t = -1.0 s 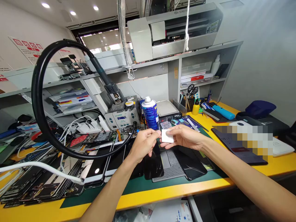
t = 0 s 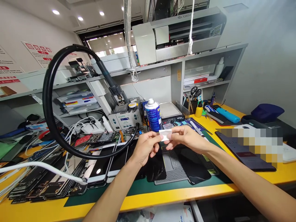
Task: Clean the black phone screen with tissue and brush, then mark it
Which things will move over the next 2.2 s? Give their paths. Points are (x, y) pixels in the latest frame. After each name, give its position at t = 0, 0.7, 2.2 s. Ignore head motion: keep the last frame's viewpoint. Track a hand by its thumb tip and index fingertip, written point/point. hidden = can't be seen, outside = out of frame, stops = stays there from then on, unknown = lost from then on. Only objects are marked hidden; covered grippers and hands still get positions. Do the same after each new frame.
right hand: (168, 137)/(164, 138) (171, 138)/(170, 140) (168, 132)/(165, 136)

